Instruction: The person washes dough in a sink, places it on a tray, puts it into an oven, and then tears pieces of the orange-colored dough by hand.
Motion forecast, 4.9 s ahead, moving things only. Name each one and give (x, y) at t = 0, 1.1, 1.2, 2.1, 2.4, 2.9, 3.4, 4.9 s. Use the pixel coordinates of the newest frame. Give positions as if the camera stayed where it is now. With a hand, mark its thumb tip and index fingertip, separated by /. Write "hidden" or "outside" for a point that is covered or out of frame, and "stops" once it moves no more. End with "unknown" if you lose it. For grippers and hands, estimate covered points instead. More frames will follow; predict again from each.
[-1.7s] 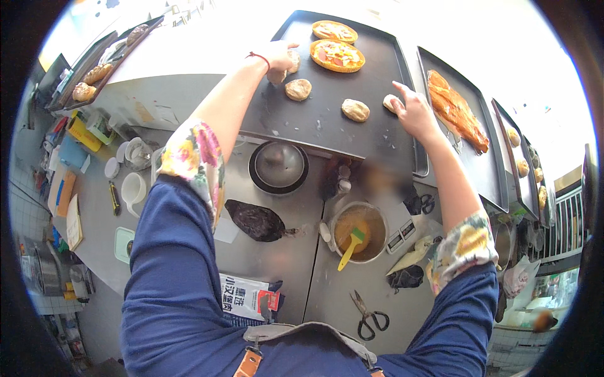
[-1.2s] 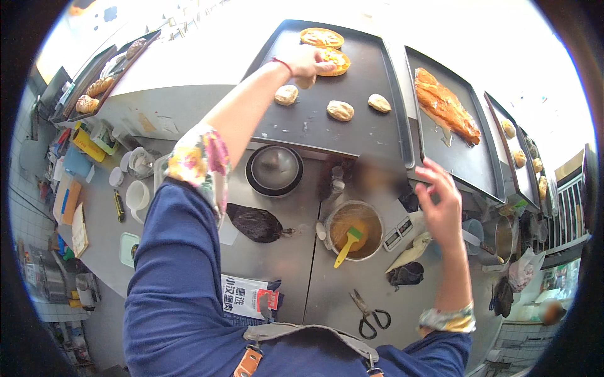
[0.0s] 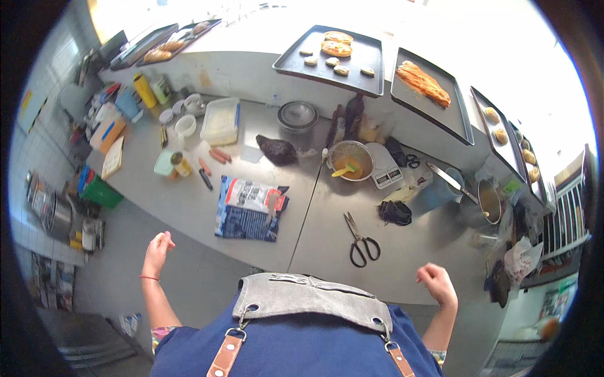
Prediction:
blue and white food bag: (251, 209) (251, 209) (251, 209) (251, 209) (251, 209) (250, 209) (249, 192) (424, 322)
left hand: (166, 234)/(170, 246) (181, 291)/(181, 294) (176, 288)/(177, 293) (223, 262)/(223, 265) (255, 272)/(257, 270) (251, 249)/(248, 222) (248, 216)/(249, 207) (424, 325)/(424, 322)
right hand: (424, 267)/(423, 279) (326, 317)/(329, 315) (321, 319)/(324, 317) (348, 363)/(351, 356) (359, 340)/(364, 335) (354, 343)/(359, 338) (337, 330)/(340, 327) (452, 304)/(457, 300)

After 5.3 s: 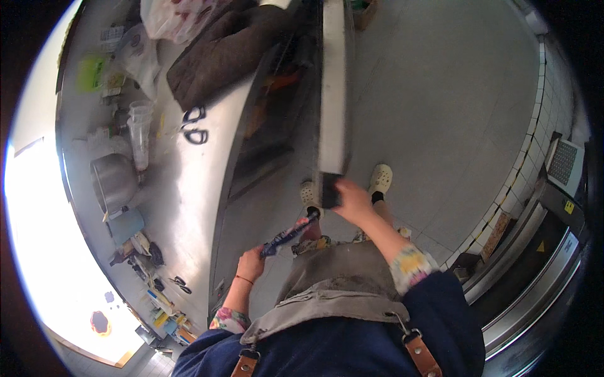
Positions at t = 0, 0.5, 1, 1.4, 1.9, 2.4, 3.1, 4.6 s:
blue and white food bag: (288, 236) (309, 130) (306, 114) (282, 84) hidden hidden hidden hidden
steel fridge door: (334, 94) (434, 90) (446, 84) (451, 85) (457, 87) (402, 74) hidden hidden
left hand: (263, 255)/(264, 248) (296, 141)/(305, 138) (300, 122)/(305, 115) (279, 90)/(286, 81) (278, 58)/(278, 52) (331, 216)/(328, 211) (158, 296)/(162, 284) (93, 250)/(93, 249)
right hand: (332, 204)/(336, 183) (492, 171)/(502, 167) (512, 174)/(515, 176) (519, 174)/(515, 179) (519, 180)/(517, 186) (415, 187)/(422, 181) (353, 168)/(351, 159) (80, 212)/(82, 211)

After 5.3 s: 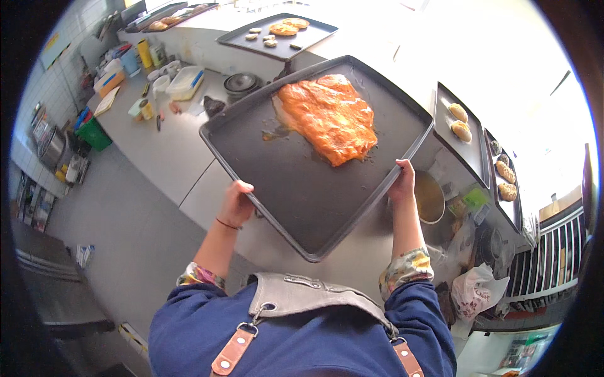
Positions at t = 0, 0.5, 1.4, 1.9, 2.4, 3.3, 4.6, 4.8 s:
black baking tray: (316, 151) (205, 308) (167, 375) (112, 366) (79, 344) hidden hidden hidden
orange slab of dough: (327, 117) (201, 285) (168, 372) (113, 370) (78, 350) hidden hidden hidden
left hand: (247, 187)/(245, 189) (135, 291)/(137, 295) (100, 304)/(116, 295) (116, 256)/(136, 261) (112, 245)/(128, 258) (333, 297)/(359, 309) (561, 299)/(551, 305) (563, 296)/(553, 300)
right hand: (401, 159)/(389, 154) (308, 271)/(294, 261) (231, 372)/(231, 375) outside outside outside outside outside

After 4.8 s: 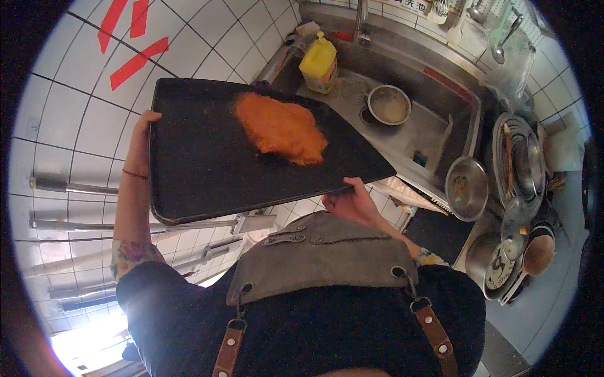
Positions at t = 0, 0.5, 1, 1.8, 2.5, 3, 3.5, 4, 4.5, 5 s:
black baking tray: (260, 149) (263, 165) (269, 142) (305, 80) (285, 154) (307, 153) (300, 190) (291, 361) outside outside
orange slab of dough: (281, 128) (286, 134) (287, 118) (307, 87) (292, 135) (306, 139) (292, 175) (277, 358) outside outside
left hand: (157, 113)/(173, 115) (169, 140)/(181, 138) (170, 102)/(187, 99) outside (200, 164)/(207, 161) (255, 208)/(256, 202) (249, 247)/(258, 247) outside outside outside
right hand: (347, 177)/(330, 176) (345, 194)/(332, 211) (283, 119)/(296, 100) (309, 79)/(314, 78) (325, 119)/(329, 112) (366, 98)/(383, 100) (348, 105)/(358, 97) (231, 298)/(221, 281) outside outside

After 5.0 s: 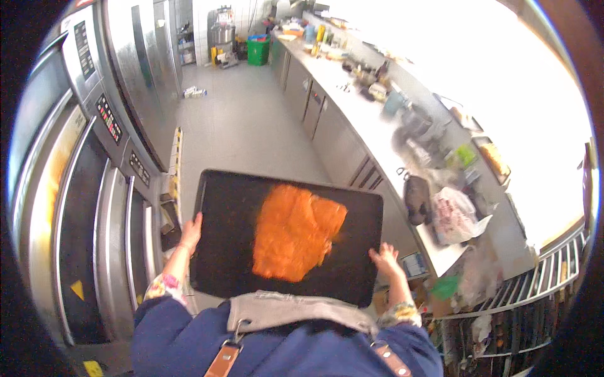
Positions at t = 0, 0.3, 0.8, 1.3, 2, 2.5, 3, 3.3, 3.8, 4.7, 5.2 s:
black baking tray: (288, 238) (288, 171) (295, 107) (301, 103) (313, 89) (355, 71) stops
orange slab of dough: (295, 232) (297, 141) (296, 85) (311, 70) (323, 62) (347, 50) stops
oven door with bar handle: (83, 236) (83, 236) (83, 236) (83, 236) (83, 236) (83, 236) (83, 236) (83, 236) (83, 236) (29, 209) (64, 234)
left hand: (201, 213)/(204, 222) (216, 145)/(216, 153) (245, 86)/(240, 98) (268, 69)/(261, 77) (309, 66)/(303, 69) (324, 59)/(323, 58) (249, 38)/(245, 40) (217, 77)/(209, 85) (108, 116)/(99, 127) (32, 131)/(37, 131) (84, 174)/(90, 164)
right hand: (373, 252)/(383, 245) (359, 177)/(367, 177) (351, 117)/(358, 116) (345, 115)/(353, 120) (336, 95)/(341, 104) (338, 63)/(342, 63) (339, 68)/(342, 69) (304, 44)/(304, 43) (205, 65)/(204, 65) (227, 72)/(229, 71) (179, 100)/(179, 97)

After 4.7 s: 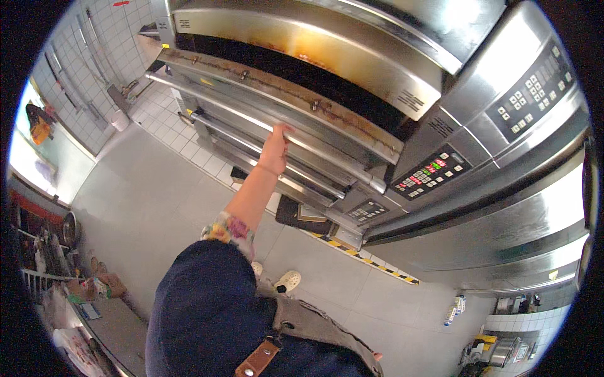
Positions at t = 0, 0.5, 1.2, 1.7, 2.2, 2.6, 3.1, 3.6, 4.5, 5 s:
oven door with bar handle: (278, 108) (252, 140) (250, 143) (319, 106) (357, 185) (357, 185) (357, 185) (357, 185) hidden hidden
left hand: (286, 126)/(292, 132) (273, 190)/(279, 198) (273, 196)/(279, 199) (286, 99)/(289, 101) (321, 174)/(319, 178) (387, 239)/(389, 243) (426, 271)/(427, 268) (377, 195)/(373, 177) (369, 218)/(367, 209) outside
right hand: (374, 350)/(374, 353) (334, 300)/(337, 301) (314, 297)/(317, 298) (331, 355)/(332, 358) outside outside outside outside outside outside

